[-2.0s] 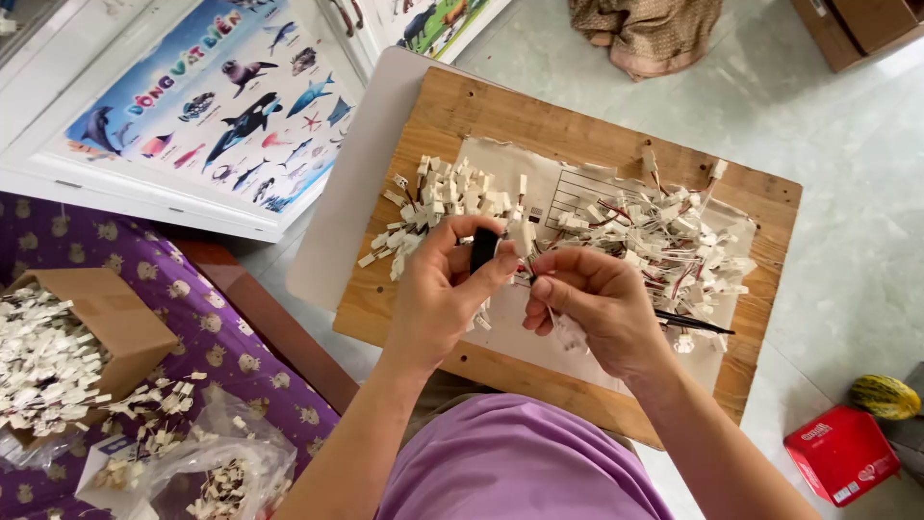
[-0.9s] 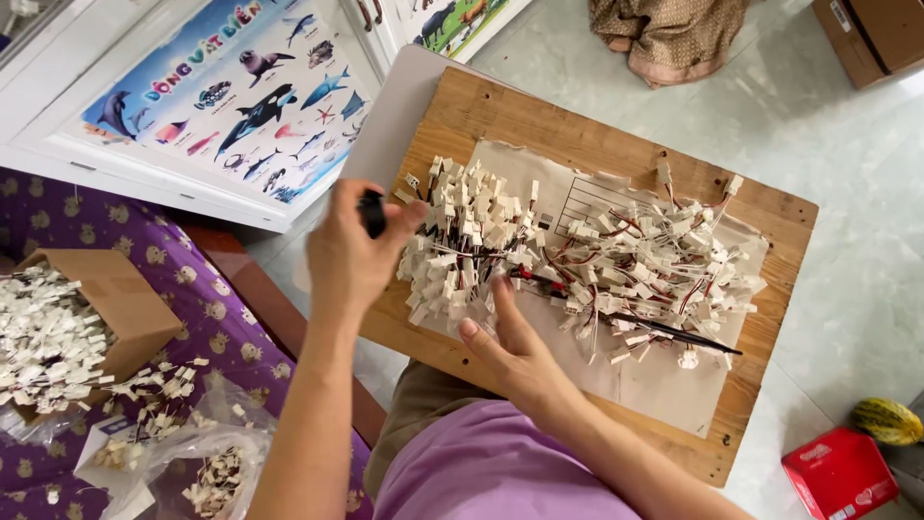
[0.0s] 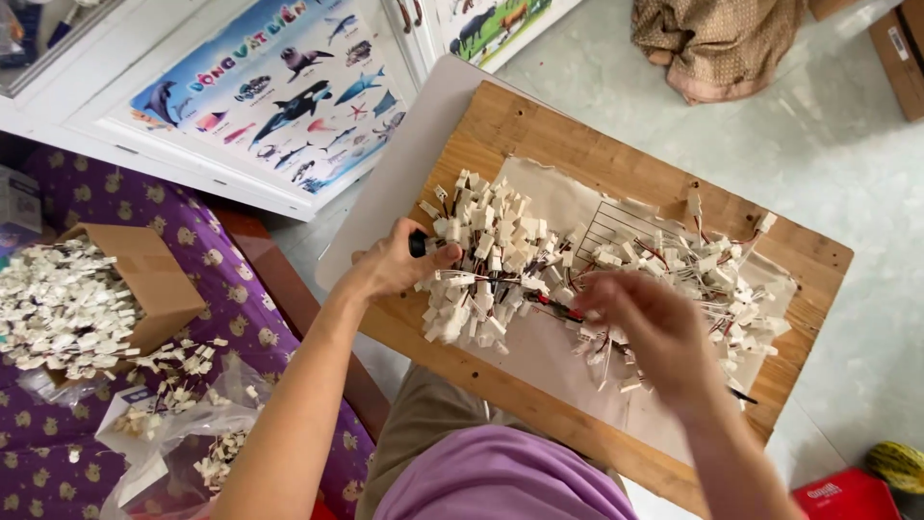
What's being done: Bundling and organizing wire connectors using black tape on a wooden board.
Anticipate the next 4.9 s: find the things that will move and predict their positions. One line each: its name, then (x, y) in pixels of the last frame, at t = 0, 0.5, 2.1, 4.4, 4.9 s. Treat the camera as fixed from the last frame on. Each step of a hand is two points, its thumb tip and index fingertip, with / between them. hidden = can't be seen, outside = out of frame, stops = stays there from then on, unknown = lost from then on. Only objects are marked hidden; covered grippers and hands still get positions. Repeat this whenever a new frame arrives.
large bundle of taped white connectors: (488, 260) (484, 265) (465, 251) (84, 418) (84, 418)
left hand: (451, 258)/(417, 231) (474, 285)/(431, 231) (473, 254)/(435, 237) unknown
right hand: (605, 293)/(589, 283) (518, 284)/(563, 303) (523, 259)/(540, 257) (267, 435)/(285, 424) (146, 398)/(151, 391)

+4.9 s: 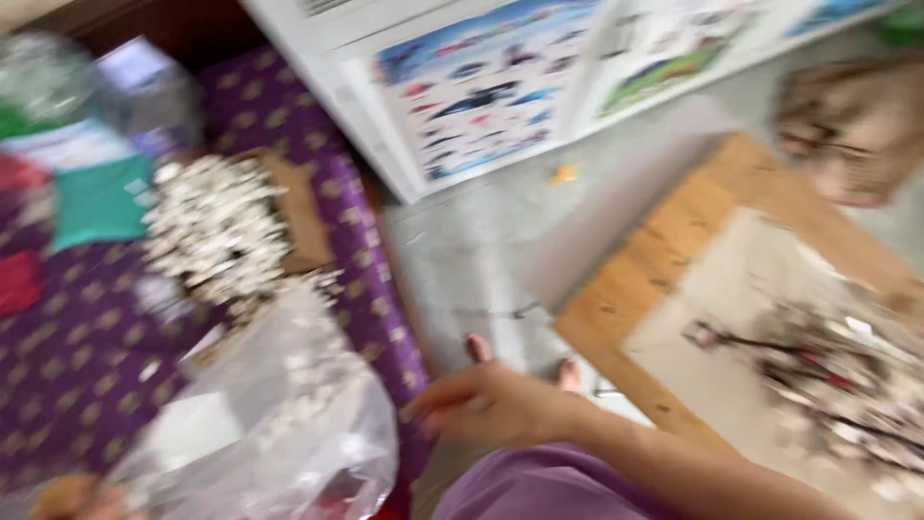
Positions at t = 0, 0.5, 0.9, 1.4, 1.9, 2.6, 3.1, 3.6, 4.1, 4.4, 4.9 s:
black tape roll: hidden hidden (688, 356) (837, 367) (834, 359) (836, 274) (805, 241) (772, 260) (732, 284) (712, 295) (678, 340)
clear plastic bag: hidden (527, 373) (888, 389) (920, 406) (868, 361) outside outside outside outside outside (915, 428)
bunch of white connectors with red wires: hidden (601, 311) (765, 360) (761, 345) (700, 345) (829, 329) outside outside outside outside outside
right hand: (432, 429)/(414, 416) (520, 392)/(538, 267) (711, 382)/(688, 360) (721, 416)/(673, 318) (684, 359)/(651, 332) (719, 319)/(691, 285) (807, 297)/(785, 250) (832, 359)/(813, 302) (827, 387)/(795, 373) (866, 330)/(902, 274) outside

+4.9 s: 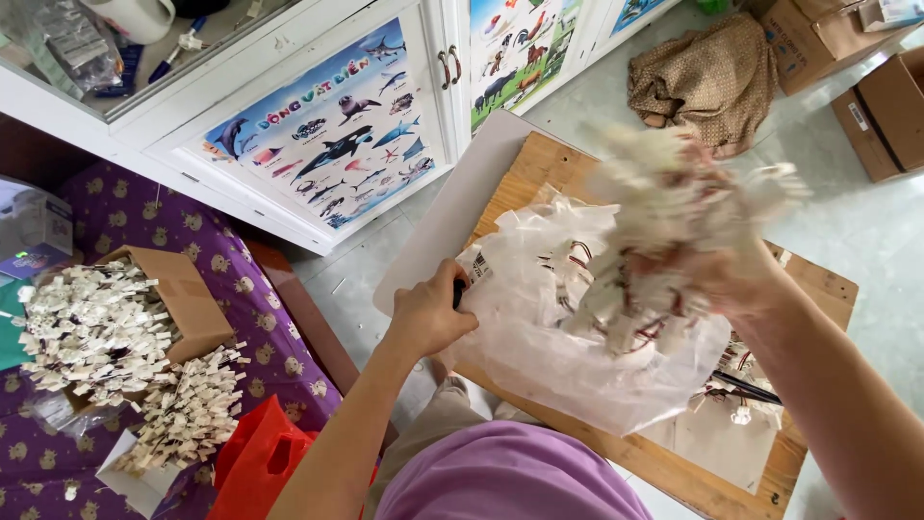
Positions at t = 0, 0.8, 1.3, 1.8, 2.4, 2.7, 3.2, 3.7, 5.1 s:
black tape roll: (458, 292) (386, 271) hidden hidden hidden hidden (446, 232) (410, 261) hidden
clear plastic bag: (585, 318) (540, 315) (574, 318) (566, 309) (565, 291) (546, 298) (568, 290) (541, 302) (553, 270)
bunch of white connectors with red wires: (667, 231) (722, 302) hidden hidden hidden hidden hidden hidden hidden
bunch of white connectors with red wires: hidden hidden hidden hidden (516, 247) (515, 264) (514, 265) (605, 274) hidden
left hand: (472, 320)/(461, 277) (419, 290)/(407, 268) (488, 233)/(478, 254) (540, 219)/(535, 239) (498, 211)/(490, 225) (463, 217)/(448, 235) (488, 218)/(472, 234) (450, 248)/(430, 259) (453, 218)/(442, 246)
right hand: (616, 277)/(617, 184) (706, 336)/(722, 265) (684, 328)/(668, 256) (545, 264)/(540, 262) (505, 255)/(495, 238) (516, 252)/(515, 248) (532, 266)/(524, 254) (648, 303)/(630, 277) unknown

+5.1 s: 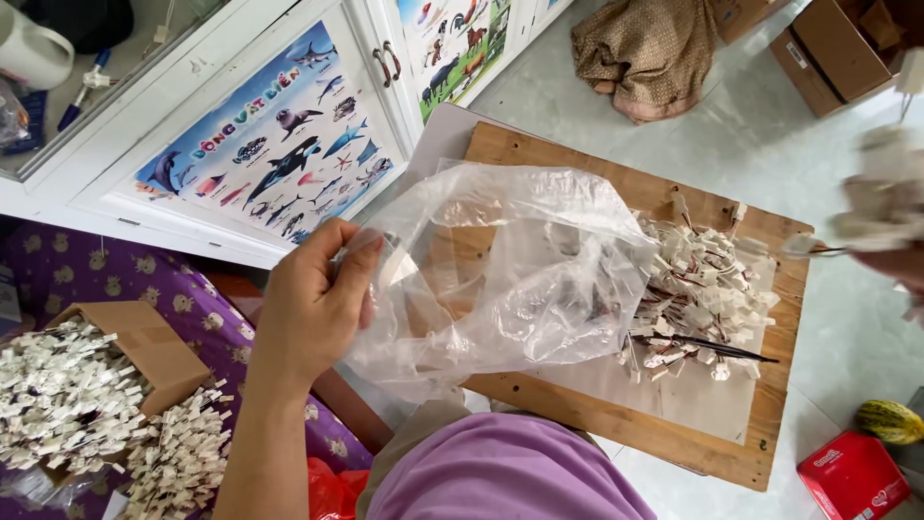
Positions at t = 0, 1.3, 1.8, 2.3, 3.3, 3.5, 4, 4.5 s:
black tape roll: hidden (125, 441) hidden hidden (414, 272) (442, 271) (501, 286) (531, 280)
clear plastic bag: (491, 274) (295, 377) hidden hidden hidden hidden hidden hidden
single wire with white connectors: hidden hidden hidden hidden hidden (748, 283) (689, 281) (569, 297)
left hand: (375, 238)/(373, 267) (53, 406)/(114, 423) unknown

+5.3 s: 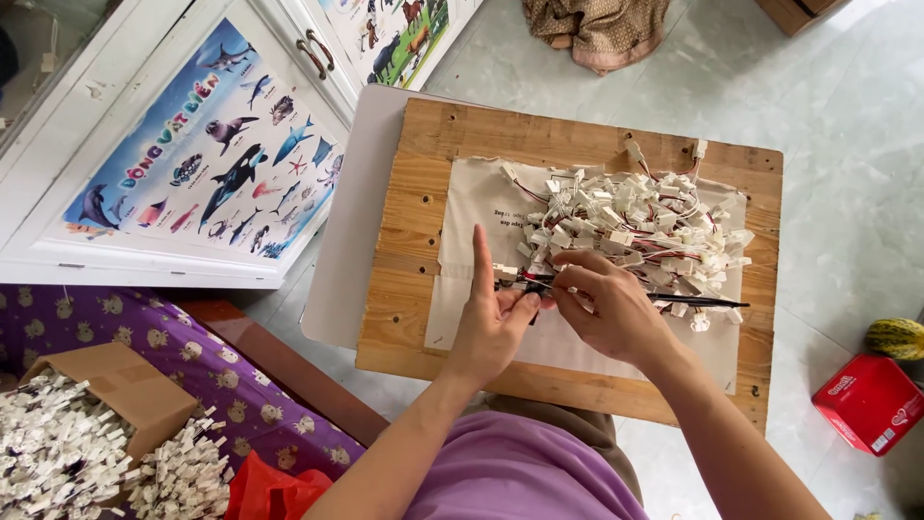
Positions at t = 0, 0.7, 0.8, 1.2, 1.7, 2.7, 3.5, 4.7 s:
black tape roll: (530, 306) (544, 306) (543, 304) (549, 300) (529, 289) (517, 314) (472, 365) (421, 253)
single wire with white connectors: (537, 279) (544, 277) (543, 275) (539, 278) (515, 308) (503, 304) (519, 296) (436, 252)
left hand: (531, 297)/(470, 229) (546, 280)/(479, 226) (545, 279)/(476, 227) (544, 286)/(477, 233) (453, 245)/(454, 198) (517, 338)/(508, 288) (482, 339)/(489, 350) (458, 264)/(424, 235)
right hand: (559, 292)/(555, 293) (561, 296)/(550, 285) (559, 296)/(550, 284) (560, 296)/(559, 281) (553, 325)/(549, 325) (532, 335)/(529, 339) (526, 314)/(522, 303) (627, 289)/(637, 279)

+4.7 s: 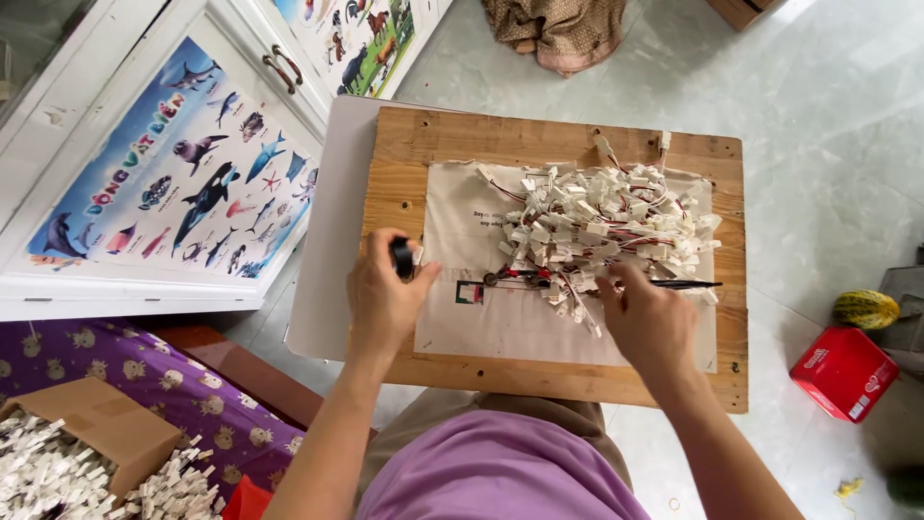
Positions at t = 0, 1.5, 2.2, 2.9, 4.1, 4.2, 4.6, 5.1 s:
black tape roll: (403, 259) (513, 289) (531, 250) (457, 265) (523, 303) (524, 307) (526, 305) (527, 291)
single wire with white connectors: (417, 257) (407, 297) stops
single wire with white connectors: hidden (546, 290) (569, 253) (517, 273) stops
left hand: (440, 267)/(404, 241) (541, 291)/(524, 269) (566, 246)/(540, 230) (489, 265)/(469, 248) (524, 294)/(464, 234) (524, 297)/(469, 235) (523, 287)/(465, 231) (475, 256)/(456, 222)
right hand: (606, 282)/(615, 271) (603, 275)/(608, 260) (592, 298)/(602, 293) (534, 277)/(527, 274) (542, 297)/(540, 292) (542, 296)/(541, 291) (543, 300)/(539, 293) (547, 288)/(539, 279)

